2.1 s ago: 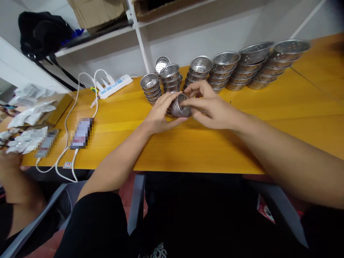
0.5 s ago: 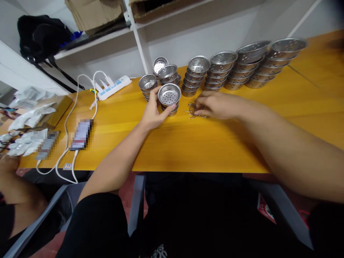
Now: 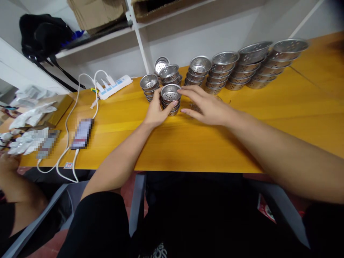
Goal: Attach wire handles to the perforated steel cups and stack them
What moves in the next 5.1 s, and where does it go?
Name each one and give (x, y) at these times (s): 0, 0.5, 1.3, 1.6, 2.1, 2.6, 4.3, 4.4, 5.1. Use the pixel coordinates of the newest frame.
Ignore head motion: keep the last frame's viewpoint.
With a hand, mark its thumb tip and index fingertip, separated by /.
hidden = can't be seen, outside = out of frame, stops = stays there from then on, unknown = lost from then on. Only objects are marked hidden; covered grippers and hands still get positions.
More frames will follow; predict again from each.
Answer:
perforated steel cup: (170, 94) (173, 95) (131, 104) (131, 93) (135, 91) (138, 93) (133, 90) stops
short stack of steel cups: (171, 108) (173, 108) (137, 113) (135, 102) stops
perforated steel cup: (162, 65) (162, 65) (162, 65) (162, 65) (162, 65) (165, 69) (188, 107) (186, 109) (175, 104)
left hand: (174, 106)/(166, 86) (175, 108)/(169, 91) (139, 116)/(138, 102) (141, 101)/(131, 91) (145, 105)/(135, 94) (146, 107)/(139, 97) (193, 120)/(194, 92) (190, 118)/(190, 97) (176, 116)/(176, 91)
right hand: (181, 112)/(173, 91) (180, 114)/(168, 99) (183, 110)/(179, 102) (183, 110)/(179, 104) (188, 37)/(181, 26) (162, 66)/(159, 65) (177, 102)/(172, 103) (177, 107)/(172, 106) (175, 111)/(180, 112)

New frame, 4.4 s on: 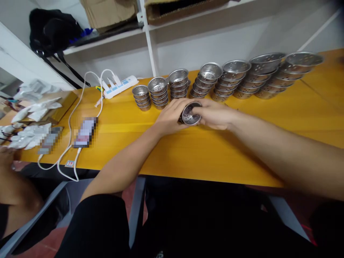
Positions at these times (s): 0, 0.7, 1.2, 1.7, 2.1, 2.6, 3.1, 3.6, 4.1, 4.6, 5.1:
perforated steel cup: (192, 114) (182, 108) (179, 113) (179, 117) (175, 111) (177, 109) (185, 110) (186, 118) stops
perforated steel cup: hidden (174, 111) (169, 114) (169, 116) (165, 113) (166, 113) (170, 114) (173, 109) (175, 111) (176, 111) (171, 102)
perforated steel cup: hidden (171, 114) (165, 114) (164, 116) (162, 120) (164, 120) (165, 115) (164, 111) (164, 111) (165, 111) (160, 106)
left hand: (195, 123)/(197, 103) (181, 120)/(183, 95) (181, 128)/(180, 107) (180, 130)/(180, 115) (179, 118)/(174, 108) (182, 119)/(177, 106) (175, 128)/(175, 102) (181, 129)/(178, 98) (179, 128)/(178, 101) (180, 130)/(180, 102) (171, 112)/(169, 96)
right hand: (183, 111)/(178, 110) (181, 115)/(186, 116) (187, 123)/(183, 121) (183, 126)/(183, 123) (191, 117)/(195, 113) (186, 123)/(180, 115) (189, 116)/(184, 116) (187, 115)/(178, 102) (182, 123)/(179, 119) (181, 124)/(186, 119) (193, 119)/(197, 115)

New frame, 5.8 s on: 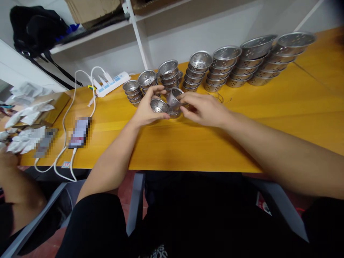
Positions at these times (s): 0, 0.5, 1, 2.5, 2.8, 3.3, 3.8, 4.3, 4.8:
perforated steel cup: (174, 113) (174, 113) (174, 113) (174, 113) (174, 113) (174, 113) (171, 104) (169, 105) hidden
perforated steel cup: (175, 98) (173, 108) (173, 106) hidden hidden (170, 102) (169, 97) stops
perforated steel cup: (159, 107) (156, 103) (157, 101) (170, 97) (171, 97) (182, 92) (186, 92) (177, 98) (170, 101)
left hand: (166, 123)/(164, 88) (166, 119)/(157, 87) (166, 117)/(157, 82) (178, 113)/(173, 86) (176, 113)/(170, 84) (179, 111)/(164, 86) (170, 107)/(163, 104) (181, 114)/(173, 84) (173, 110)/(171, 93)
right hand: (180, 110)/(177, 109) (179, 112)/(178, 114) (176, 116)/(175, 119) (173, 107)/(168, 107) (173, 103)/(178, 102) (185, 88)/(189, 91) (187, 85)/(193, 90) (176, 101)/(179, 90) (176, 117)/(177, 112)

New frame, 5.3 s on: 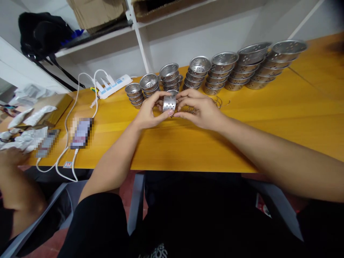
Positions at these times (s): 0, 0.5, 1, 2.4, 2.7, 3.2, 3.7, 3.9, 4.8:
perforated steel cup: hidden hidden hidden (139, 121) (122, 113) stops
perforated steel cup: (172, 93) (172, 93) hidden (138, 117) (120, 110) stops
perforated steel cup: (169, 105) (167, 104) (170, 93) (134, 112) (117, 106) (116, 106) (116, 106) (115, 107) (112, 107)
perforated steel cup: hidden hidden hidden hidden hidden hidden hidden (169, 61) (189, 123)
perforated steel cup: hidden hidden hidden hidden hidden hidden hidden (179, 64) (177, 109)
left hand: (172, 114)/(171, 96) (171, 114)/(167, 98) (176, 105)/(163, 79) (140, 122)/(136, 106) (126, 110)/(112, 98) (127, 112)/(116, 101) (127, 113)/(116, 101) (127, 112)/(116, 101) (179, 123)/(177, 97)
right hand: (172, 118)/(177, 113) (174, 115)/(177, 111) (187, 112)/(192, 107) (183, 110)/(176, 109) (198, 62)/(186, 55) unknown

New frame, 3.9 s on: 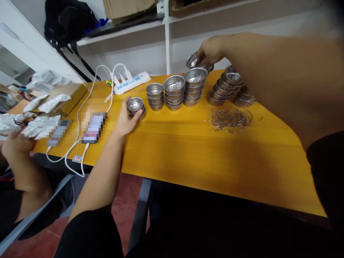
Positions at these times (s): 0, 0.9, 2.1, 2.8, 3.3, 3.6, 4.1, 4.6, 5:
perforated steel cup: (137, 114) (152, 120) stops
perforated steel cup: (136, 110) (151, 116) stops
perforated steel cup: (134, 105) (145, 111) stops
perforated steel cup: (195, 61) (213, 134) (206, 134) stops
perforated steel cup: (205, 65) (199, 115) (198, 113) (199, 115) (153, 76) (148, 77) (152, 82) stops
left hand: (142, 111)/(132, 98) (199, 131)/(201, 102) (195, 123)/(204, 101) (197, 127)/(206, 105) (166, 85)/(146, 60) (158, 83)/(143, 67) (160, 90)/(158, 83) (162, 88)/(153, 77) (204, 139)/(205, 107)
right hand: (195, 67)/(201, 64) (207, 125)/(200, 126) (203, 123)/(205, 121) (202, 127)/(208, 123) (217, 116)/(221, 113) (213, 117)/(218, 115) (212, 119)/(218, 116) (212, 122)/(220, 119) (219, 114)/(219, 115)

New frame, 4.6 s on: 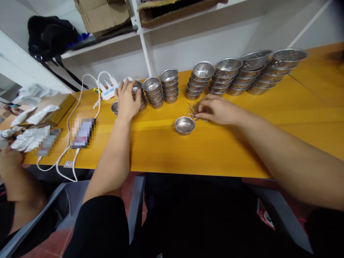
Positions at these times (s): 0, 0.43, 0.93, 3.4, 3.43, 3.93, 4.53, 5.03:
perforated steel cup: (184, 125) (184, 125) (181, 115) (119, 95) stops
stack of small steel cups: (154, 92) (154, 92) (154, 92) (154, 92) (154, 92) (154, 92) (152, 86) (151, 85)
left hand: (144, 91)/(136, 81) (183, 130)/(182, 103) (180, 125)/(184, 105) (107, 86)/(116, 95) (116, 91)/(118, 100) (152, 114)/(150, 110) (163, 113)/(163, 107) (171, 110)/(172, 104)
right hand: (192, 116)/(199, 113) (195, 107)/(196, 109) (183, 124)/(184, 127) (198, 104)/(198, 101) (199, 103)/(198, 100) (191, 104)/(190, 95) (194, 102)/(194, 100) (212, 100)/(214, 101)

